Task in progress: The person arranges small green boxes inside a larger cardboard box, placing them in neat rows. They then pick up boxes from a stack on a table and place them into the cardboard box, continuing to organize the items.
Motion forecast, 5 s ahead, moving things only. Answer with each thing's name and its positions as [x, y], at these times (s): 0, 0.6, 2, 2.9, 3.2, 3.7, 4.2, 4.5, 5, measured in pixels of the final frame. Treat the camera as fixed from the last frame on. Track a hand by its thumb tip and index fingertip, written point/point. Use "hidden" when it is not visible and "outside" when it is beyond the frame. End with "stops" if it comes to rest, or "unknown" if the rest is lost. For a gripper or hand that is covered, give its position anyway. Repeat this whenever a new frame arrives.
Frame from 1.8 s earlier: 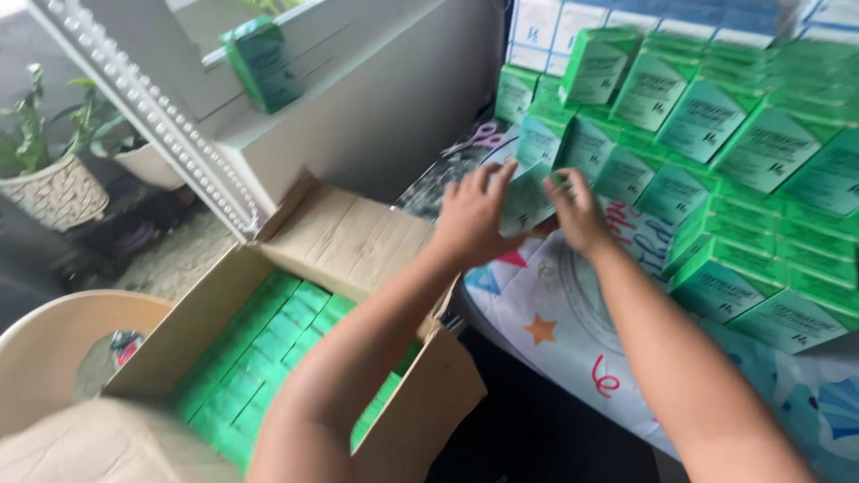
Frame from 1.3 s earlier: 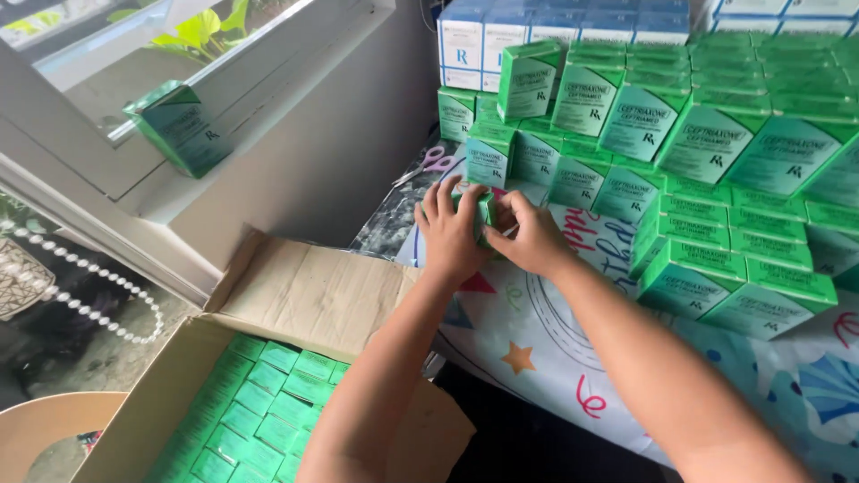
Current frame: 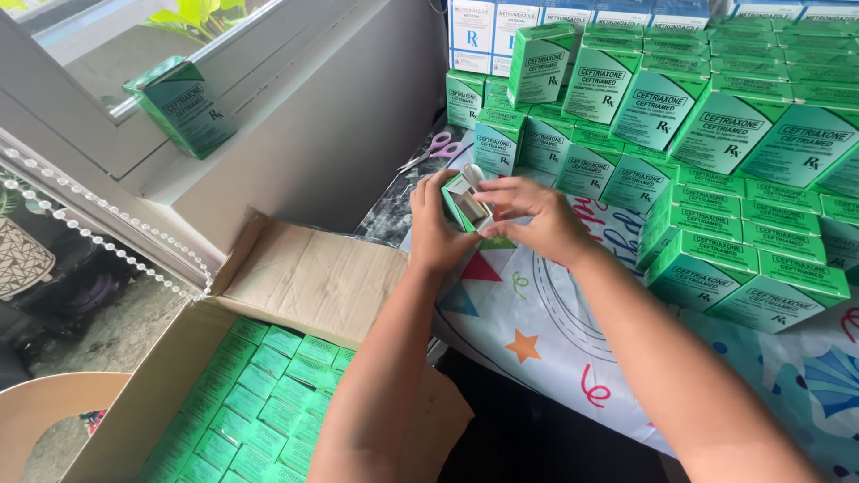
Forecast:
small green medicine box: [467, 201] [482, 214] [449, 182] [474, 201] [474, 200] [479, 201] [481, 211] stops
left hand: [486, 227]/[452, 171] [501, 249]/[460, 165] [479, 214]/[428, 179] [496, 223]/[452, 165] [491, 220]/[429, 163] [497, 227]/[452, 168] [500, 230]/[457, 182] stops
right hand: [486, 234]/[478, 197] [497, 233]/[480, 170] [466, 226]/[473, 222] [504, 200]/[490, 181] [490, 214]/[489, 167] [498, 198]/[496, 168] [508, 190]/[487, 172] [507, 192]/[488, 169] [490, 205]/[481, 173]

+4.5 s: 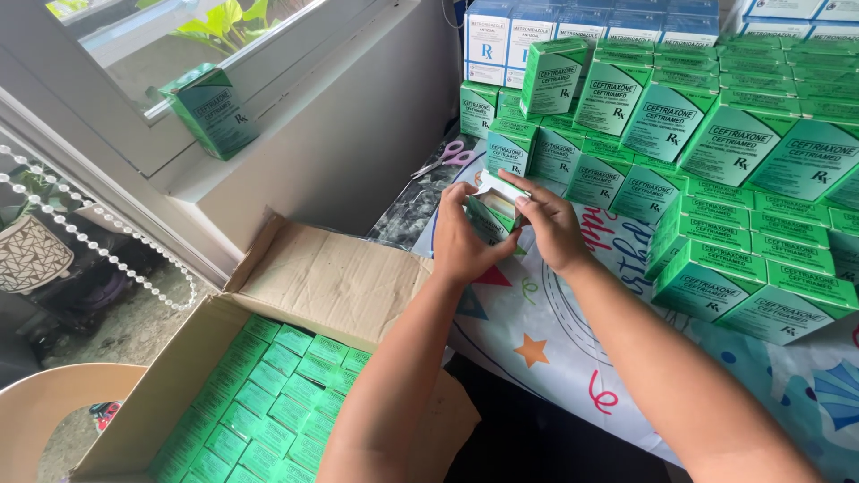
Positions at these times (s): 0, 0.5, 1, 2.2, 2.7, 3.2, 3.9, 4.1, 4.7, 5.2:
small green medicine box: [493, 213] [494, 216] [491, 212] [500, 227] [501, 226] [505, 223] [309, 337] [338, 381] [369, 399] [373, 406]
small green medicine box: [597, 176] [597, 176] [597, 176] [597, 176] [597, 176] [597, 176] [564, 187] [560, 186] [570, 191] [546, 186]
left hand: [513, 233]/[472, 189] [514, 234]/[476, 190] [512, 229]/[456, 177] [487, 205]/[484, 191] [485, 204]/[484, 194] [506, 229]/[488, 197] [316, 328]/[319, 283] [325, 384]/[342, 344] [389, 429]/[407, 392] [360, 356]/[351, 357]
right hand: [522, 198]/[503, 175] [505, 210]/[496, 179] [502, 204]/[492, 183] [511, 205]/[500, 189] [519, 202]/[502, 193] [508, 225]/[502, 194] [548, 201]/[560, 174] [547, 204]/[562, 173] [568, 199]/[583, 163] [541, 194]/[556, 159]

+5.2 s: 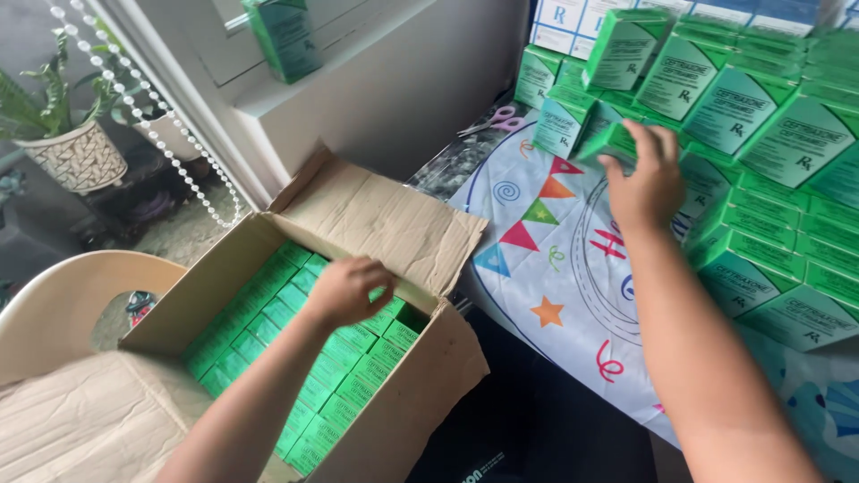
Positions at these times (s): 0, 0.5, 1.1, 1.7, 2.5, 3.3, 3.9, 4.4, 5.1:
small green medicine box: [613, 148] [581, 162] [571, 165] [558, 167] [553, 162] [531, 134] [545, 144] [577, 165] [566, 171]
left hand: [393, 288]/[384, 288] [565, 216]/[566, 134] [573, 184]/[557, 127] [568, 190]/[540, 137] [565, 183]/[535, 136] [548, 150]/[509, 122] [563, 165]/[528, 120] [587, 194]/[571, 131] [585, 195]/[563, 130]
right hand: [602, 159]/[627, 123] [571, 160]/[590, 158] [587, 153]/[583, 163] [577, 174]/[585, 163] [572, 172]/[580, 166] [552, 185]/[561, 181] [564, 168]/[573, 163] [617, 152]/[606, 128] [591, 160]/[586, 134]

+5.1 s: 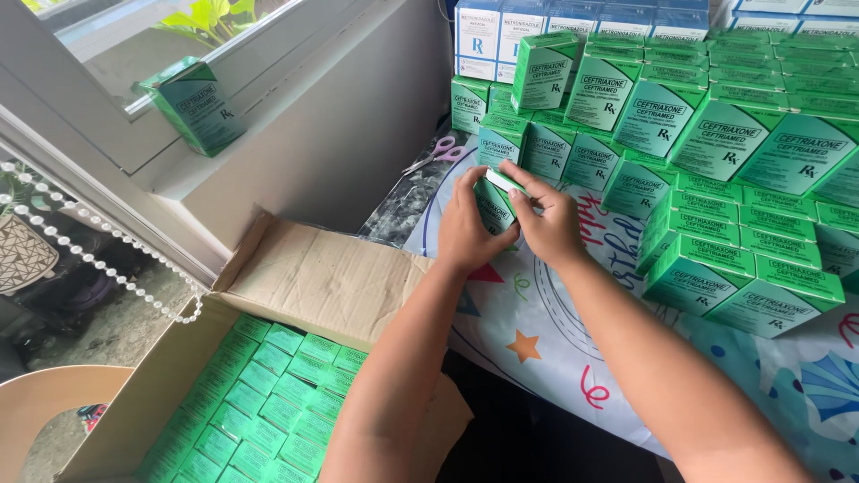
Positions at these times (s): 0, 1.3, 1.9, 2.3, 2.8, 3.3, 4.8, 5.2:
small green medicine box: [495, 203] [372, 369] [404, 361] [409, 374] stops
left hand: [517, 224]/[481, 168] [389, 378]/[328, 353] [405, 385]/[377, 354] [398, 420]/[398, 366] [372, 398]/[372, 352] [214, 369]/[215, 345] [179, 390]/[190, 458] [187, 390]/[187, 441]
right hand: [514, 191]/[505, 167] [498, 222]/[494, 213] [500, 228]/[495, 220] [505, 235]/[498, 225] [506, 241]/[499, 229] stops

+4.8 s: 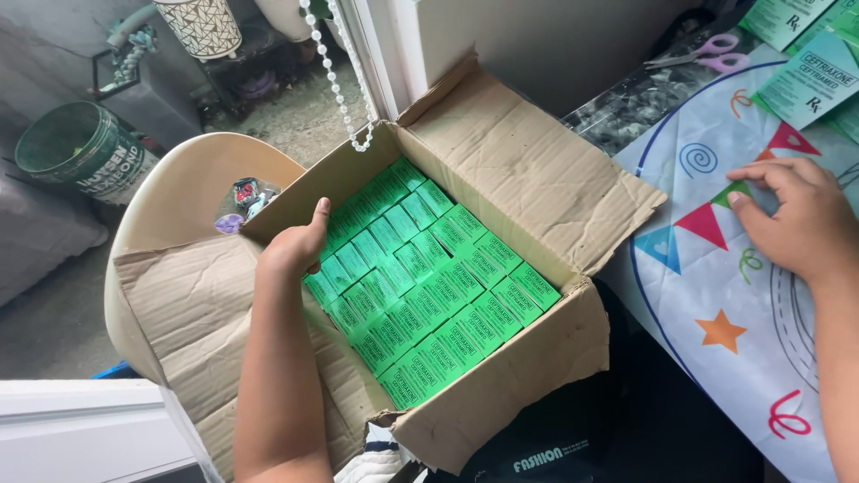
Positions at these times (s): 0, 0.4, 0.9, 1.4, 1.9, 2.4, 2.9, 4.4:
left hand: [327, 201]/[317, 262] [333, 204]/[317, 247] [347, 216]/[327, 262] [344, 204]/[332, 257] [376, 213]/[352, 260] [386, 201]/[369, 240] [403, 209]/[378, 247] [442, 228]/[440, 200]
right hand: [735, 197]/[737, 183] [737, 195]/[739, 181] [738, 195]/[741, 183] [735, 198]/[744, 189] [735, 199]/[743, 191] [741, 198]/[745, 187] [482, 328]/[469, 308] [491, 284]/[475, 255]

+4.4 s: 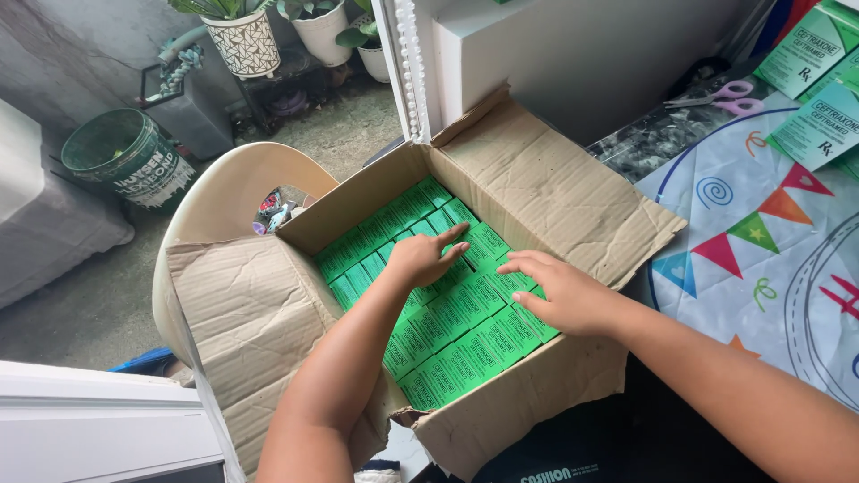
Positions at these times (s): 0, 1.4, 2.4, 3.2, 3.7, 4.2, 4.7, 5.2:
left hand: [467, 248]/[465, 222] [454, 253]/[449, 267] [434, 257]/[400, 286] [412, 271]/[374, 286] [449, 307]/[415, 315] [464, 291]/[415, 340] [488, 297]/[433, 326] [497, 285]/[446, 313]
right hand: [516, 302]/[502, 274] [514, 318]/[504, 297] [514, 317]/[508, 305] [516, 314]/[511, 303] stops

